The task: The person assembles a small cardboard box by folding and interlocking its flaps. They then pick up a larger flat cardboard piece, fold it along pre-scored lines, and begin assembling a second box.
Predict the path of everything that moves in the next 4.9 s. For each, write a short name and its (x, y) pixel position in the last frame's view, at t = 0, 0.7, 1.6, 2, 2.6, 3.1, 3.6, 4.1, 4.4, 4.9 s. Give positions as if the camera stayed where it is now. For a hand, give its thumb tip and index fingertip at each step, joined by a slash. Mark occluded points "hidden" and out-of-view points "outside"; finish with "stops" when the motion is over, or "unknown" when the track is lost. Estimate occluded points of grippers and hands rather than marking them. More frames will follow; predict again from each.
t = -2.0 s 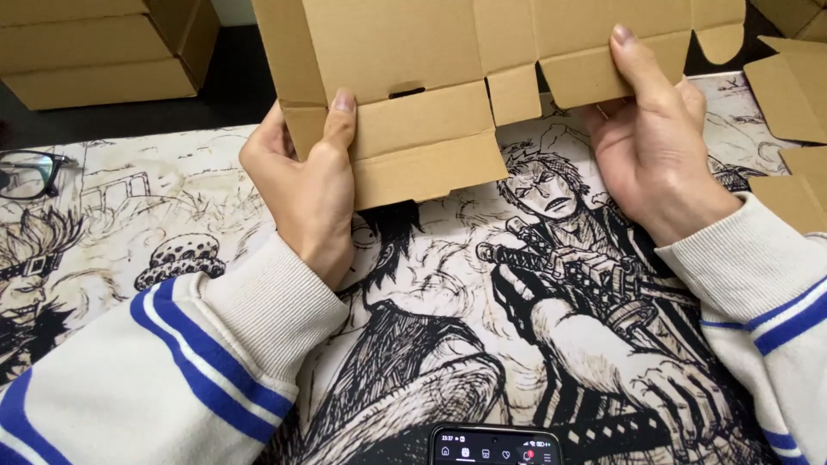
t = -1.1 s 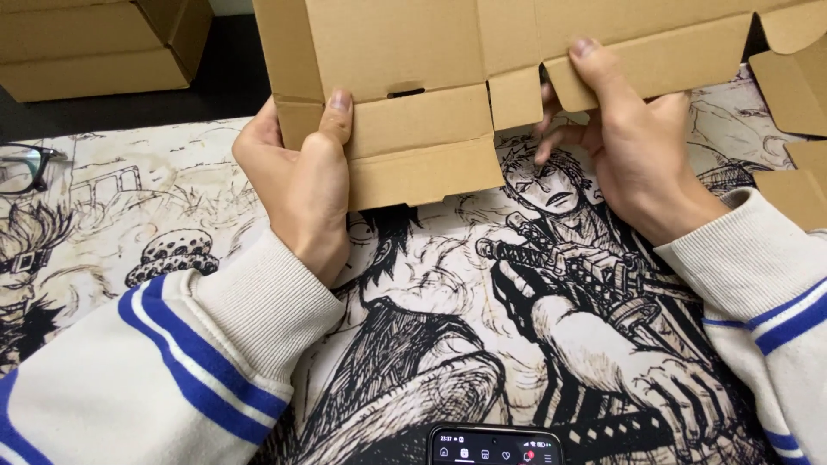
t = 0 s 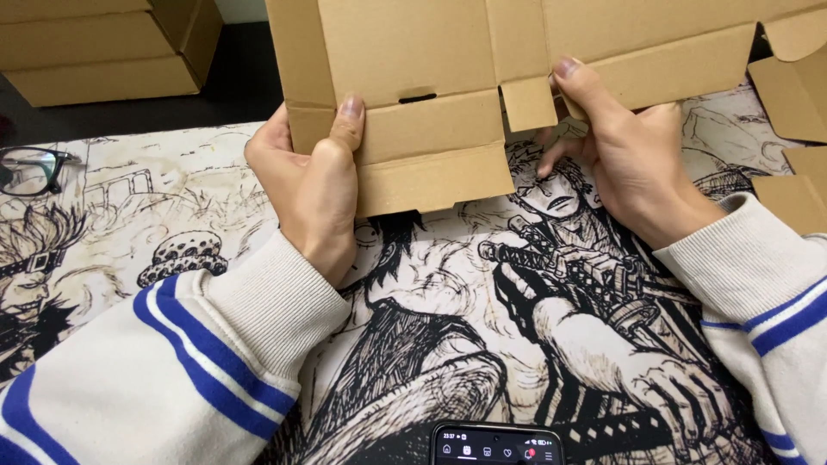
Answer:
flat brown cardboard box blank: (485, 62) (480, 73) (453, 74) (442, 79) (416, 68) (418, 56) (402, 65) (400, 48) (381, 41) (342, 44)
left hand: (356, 97)/(346, 89) (431, 126)/(409, 99) (466, 140)/(422, 90) (464, 142)/(420, 92) (491, 165)/(509, 140) (471, 145)/(481, 149) (472, 140)/(485, 158) (468, 135)/(482, 162) (451, 129)/(476, 204) (492, 168)/(470, 189)
right hand: (557, 67)/(549, 100) (582, 47)/(594, 74) (565, 62)/(565, 67) (582, 47)/(562, 67) (581, 24)/(583, 34) (558, 58)/(556, 46) (568, 70)/(539, 67) (534, 102)/(520, 87) (517, 118)/(516, 80) (560, 86)/(562, 44)

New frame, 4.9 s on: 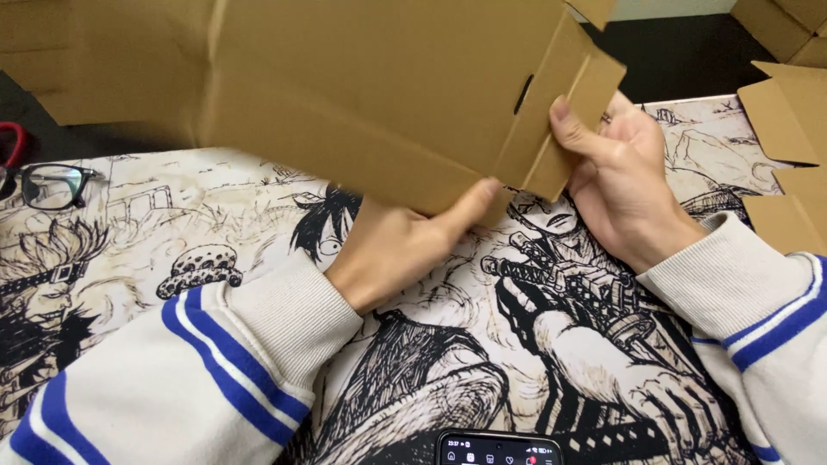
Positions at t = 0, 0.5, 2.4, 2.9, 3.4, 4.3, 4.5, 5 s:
flat brown cardboard box blank: (355, 71) (343, 87) (331, 80) (421, 64) (443, 73) (466, 92) (467, 94) (484, 98)
left hand: (496, 187)/(474, 205) (477, 178)/(491, 222) (416, 151)/(427, 107) (405, 117)/(407, 93) (398, 115)/(327, 119) (448, 156)/(459, 141) (460, 161)/(469, 144) (465, 157)/(486, 152)
right hand: (560, 111)/(562, 71) (552, 102)/(559, 66) (571, 97)/(529, 83) (566, 104)/(575, 111) (563, 113)/(588, 99) (567, 92)/(551, 84) (556, 100)/(544, 94) (511, 139)/(522, 131)

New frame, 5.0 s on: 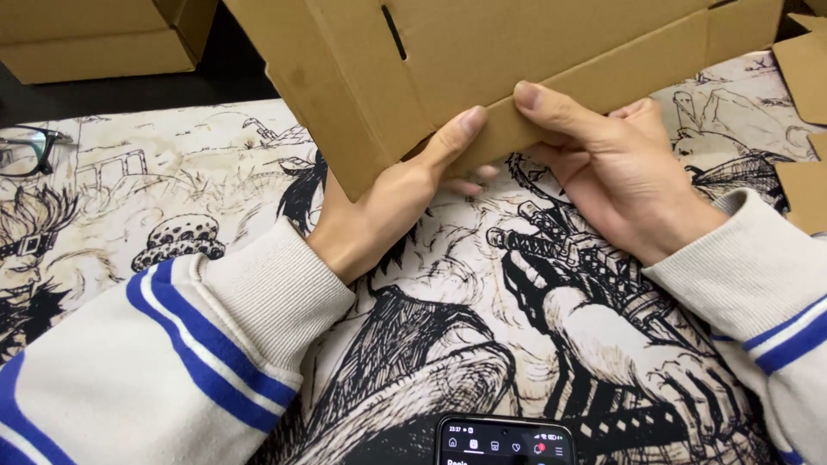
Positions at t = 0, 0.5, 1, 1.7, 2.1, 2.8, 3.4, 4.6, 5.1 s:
flat brown cardboard box blank: (498, 52) (494, 56) (487, 53) (505, 43) (507, 46) (505, 46) (496, 49) (426, 38) (400, 35)
left hand: (475, 119)/(496, 116) (485, 113)/(505, 125) (459, 112)/(491, 127) (449, 111)/(407, 109) (357, 36)/(385, 13) (324, 42)/(344, 140) (350, 29)/(338, 10) (465, 111)/(480, 100) (455, 109)/(463, 92)
right hand: (527, 99)/(539, 90) (522, 105)/(538, 73) (544, 73)/(547, 62) outside outside outside (593, 51)/(610, 33) (535, 96)/(516, 90) (625, 20)/(610, 23)

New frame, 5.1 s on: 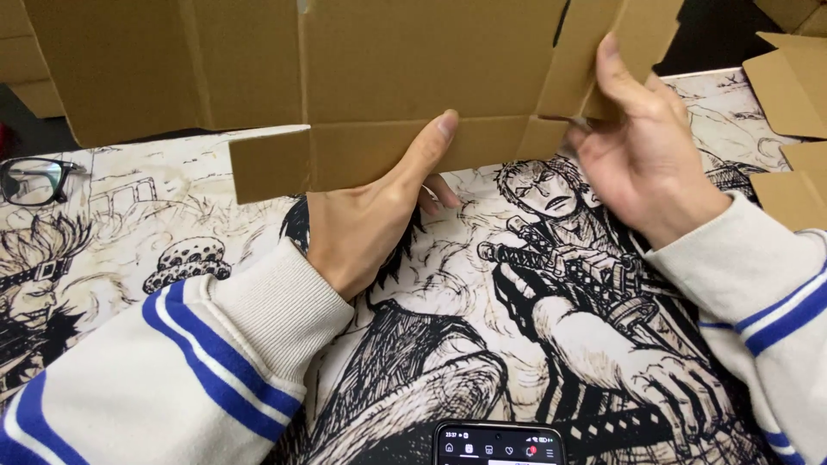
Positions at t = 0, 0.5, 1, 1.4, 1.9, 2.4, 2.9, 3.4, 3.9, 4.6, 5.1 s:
flat brown cardboard box blank: (394, 65) (350, 60) (371, 69) (407, 69) (404, 57) (354, 56) (345, 69) (328, 74) (430, 37) (473, 58) (486, 64)
left hand: (446, 132)/(454, 115) (463, 129)/(440, 110) (464, 162)/(472, 154) (466, 170)/(456, 153) (462, 163)/(444, 132) (453, 134)/(443, 106) (465, 135)/(464, 112) (449, 125)/(451, 92) (423, 123)/(434, 94) (445, 130)/(446, 118) (455, 131)/(455, 150)
right hand: (601, 46)/(589, 48) (549, 104)/(538, 76) (586, 61)/(572, 54) (583, 59)/(553, 63) (572, 66)/(555, 67) (565, 74)/(543, 76) (535, 105)/(518, 89) (529, 117)/(545, 116) (603, 55)/(607, 44) (608, 54)/(613, 42) (542, 108)/(544, 94)

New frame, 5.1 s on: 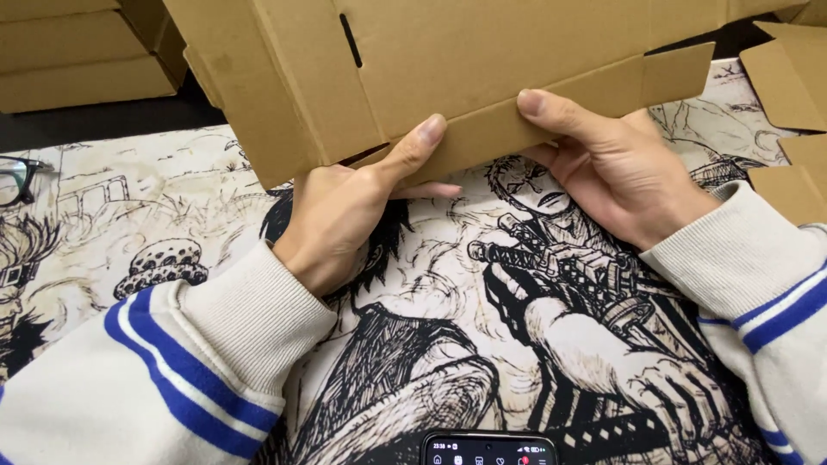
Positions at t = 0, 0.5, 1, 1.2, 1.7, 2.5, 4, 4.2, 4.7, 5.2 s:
flat brown cardboard box blank: (472, 58) (470, 41) (453, 31) (442, 32) (422, 29) (423, 13) (457, 33) (478, 30) (478, 23) (449, 53)
left hand: (439, 130)/(442, 149) (427, 119)/(457, 201) (392, 106)/(402, 175) (384, 102)/(381, 132) (362, 87)/(366, 121) (367, 95)/(369, 120) (397, 114)/(403, 116) (353, 79)/(383, 78) (350, 107)/(353, 99) (402, 112)/(406, 119)
right hand: (532, 105)/(534, 90) (525, 106)/(527, 95) (584, 60)/(578, 76) (584, 54)/(579, 64) (616, 37)/(579, 16) (618, 39)/(562, 24) (612, 29)/(548, 36) (624, 21)/(563, 23) (603, 39)/(574, 42) (572, 55)/outside

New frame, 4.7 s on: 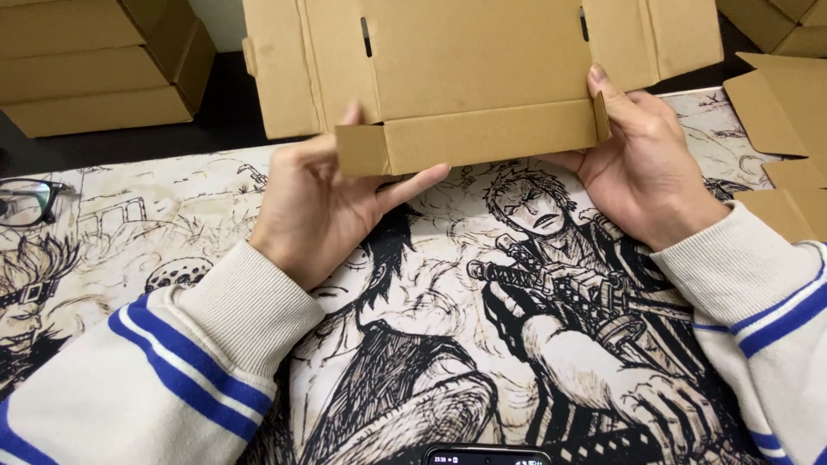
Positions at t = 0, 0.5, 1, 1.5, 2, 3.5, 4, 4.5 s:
flat brown cardboard box blank: (478, 58) (451, 85) (459, 96) (471, 93) (470, 97) (468, 117) (472, 139) (472, 154)
left hand: (360, 135)/(362, 127) (408, 140)/(411, 144) (401, 138)/(379, 131) (392, 123)/(347, 37) (397, 122)/(350, 49) (380, 146)/(363, 93) (371, 159)/(382, 127) (360, 128)/(370, 125)
right hand: (594, 72)/(567, 73) (565, 89)/(584, 12) (576, 82)/(574, 37) (562, 84)/(577, 23) (551, 99)/(559, 41) (585, 91)/(573, 102) (583, 94)/(584, 61) (588, 78)/(572, 74)

